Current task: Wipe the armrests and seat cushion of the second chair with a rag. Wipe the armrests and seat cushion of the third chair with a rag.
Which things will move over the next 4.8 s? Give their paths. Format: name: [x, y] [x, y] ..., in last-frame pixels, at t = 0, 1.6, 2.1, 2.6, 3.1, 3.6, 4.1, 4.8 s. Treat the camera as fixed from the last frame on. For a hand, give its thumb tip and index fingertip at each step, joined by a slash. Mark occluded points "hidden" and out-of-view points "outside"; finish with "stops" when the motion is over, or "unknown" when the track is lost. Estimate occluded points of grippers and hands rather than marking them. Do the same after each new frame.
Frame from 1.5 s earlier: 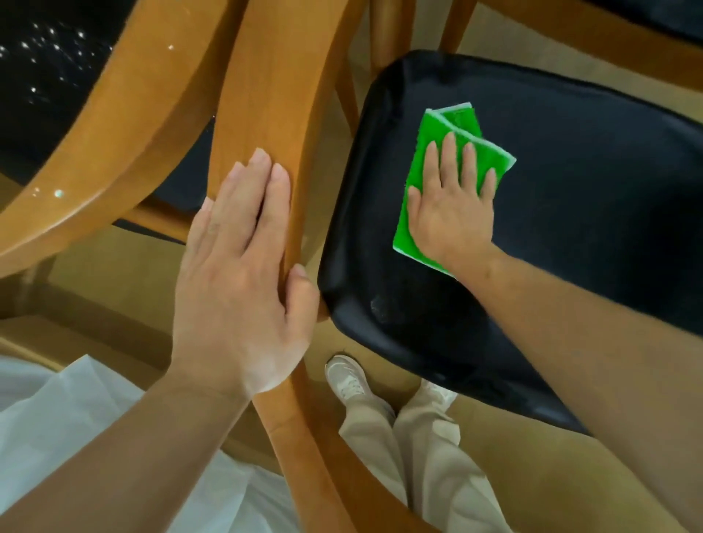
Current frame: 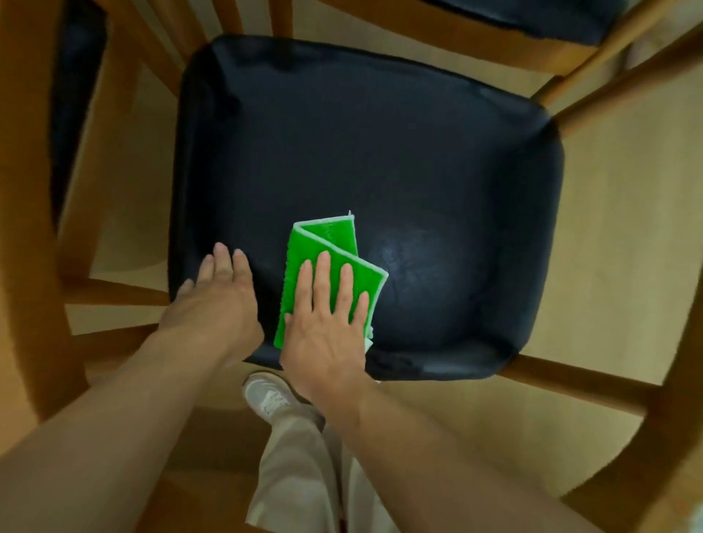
green rag with white trim: [330, 280] [478, 333] [466, 340] [453, 346] [349, 337] [356, 278] [267, 263] outside
left hand: [248, 318]/[232, 243] [281, 339]/[224, 249] [283, 341]/[226, 249] [285, 340]/[228, 251] [231, 306]/[230, 250] [269, 304]/[232, 245] [277, 299]/[254, 287] outside
right hand: [290, 311]/[311, 258] [480, 313]/[526, 327] unknown

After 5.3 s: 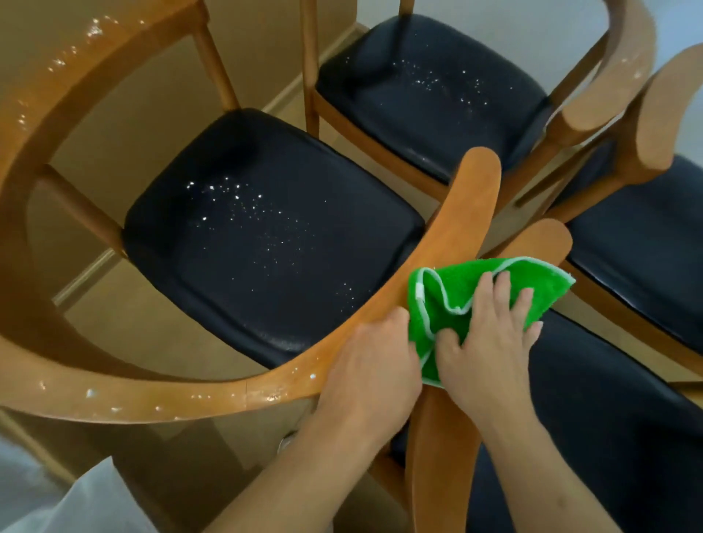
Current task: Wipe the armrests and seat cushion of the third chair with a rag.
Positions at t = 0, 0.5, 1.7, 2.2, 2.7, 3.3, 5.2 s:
green rag with white trim: [478, 308] [493, 258] hidden hidden [147, 383] [40, 362] hidden
left hand: [420, 334]/[418, 345] [433, 298]/[418, 303] unknown
right hand: [450, 326]/[488, 269] [443, 237]/[468, 194] unknown

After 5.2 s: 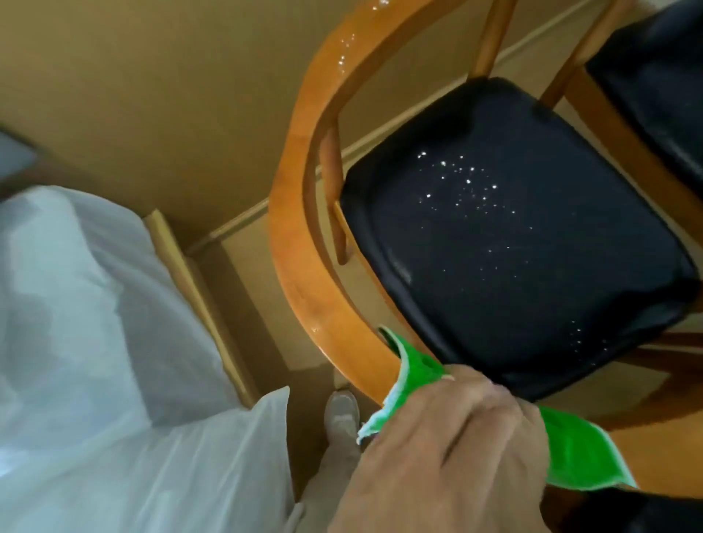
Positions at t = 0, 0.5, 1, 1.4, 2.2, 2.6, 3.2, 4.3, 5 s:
green rag with white trim: hidden [289, 267] [285, 199] [307, 137] [414, 1] outside [389, 16] outside outside

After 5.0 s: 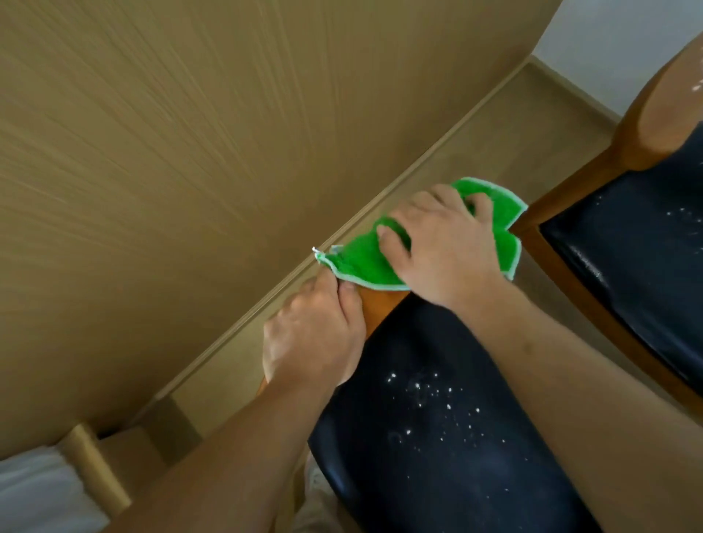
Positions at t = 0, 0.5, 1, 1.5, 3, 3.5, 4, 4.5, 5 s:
green rag with white trim: [434, 242] [451, 222] [464, 216] [509, 316] [453, 319] [370, 447] [435, 318] [358, 437] [436, 325]
right hand: [385, 225]/[397, 226] [426, 207]/[432, 195] [484, 171]/[466, 183] [554, 267]/[516, 286] [424, 311]/[442, 287] [347, 461]/[336, 424] [403, 304]/[417, 279] [322, 442]/[319, 407] [404, 312]/[412, 285]

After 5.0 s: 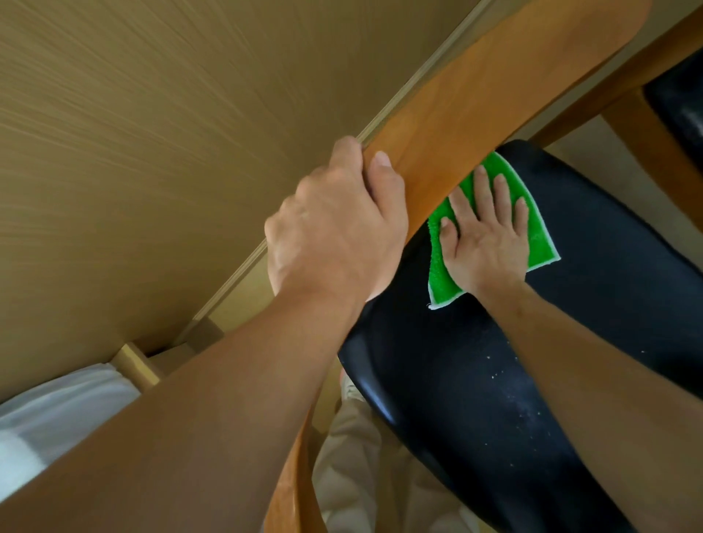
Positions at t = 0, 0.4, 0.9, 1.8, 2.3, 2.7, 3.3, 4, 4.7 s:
green rag with white trim: [489, 231] [424, 364] [575, 258] [666, 326] [614, 380] [520, 445] [660, 334] outside outside
left hand: [374, 146]/[368, 170] [378, 147]/[369, 175] [375, 146]/[368, 179] [460, 369]/[470, 276] [478, 401]/[459, 277] [479, 403]/[454, 279] [481, 405]/[465, 280] [487, 410]/[474, 285] [493, 413]/[470, 285]
right hand: [448, 217]/[457, 184] [396, 389]/[397, 345] [544, 256]/[568, 223] [646, 329]/[690, 289] [567, 370]/[603, 337] [480, 459]/[491, 413] [604, 316]/[649, 292] [701, 359]/outside outside

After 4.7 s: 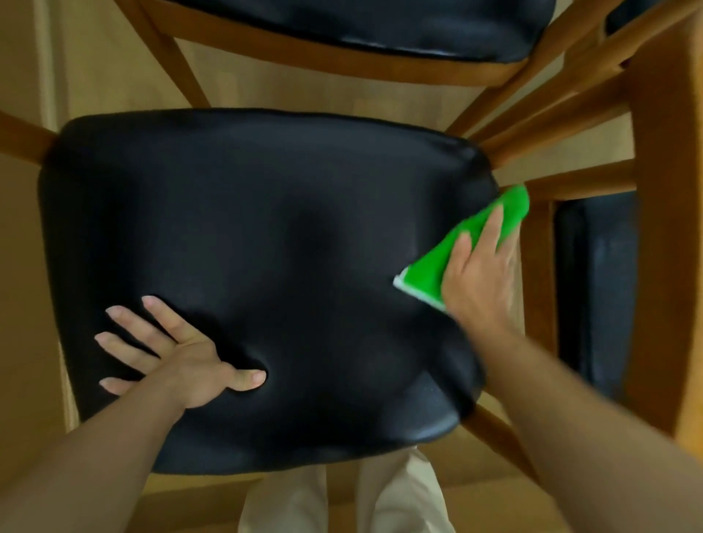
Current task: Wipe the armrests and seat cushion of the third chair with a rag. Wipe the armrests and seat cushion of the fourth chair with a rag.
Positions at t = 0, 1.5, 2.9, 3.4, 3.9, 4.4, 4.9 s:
green rag with white trim: [467, 251] [289, 125] [105, 153] [404, 150] [422, 340] outside outside
left hand: [279, 384]/[139, 302] [273, 384]/[139, 308] [268, 385]/[143, 308] [268, 382]/[135, 305] [265, 372]/[142, 303] outside unknown
right hand: [466, 235]/[504, 213] [235, 98]/[235, 94] [156, 153]/[115, 127] [418, 173]/[406, 123] [412, 375]/[416, 329] outside outside

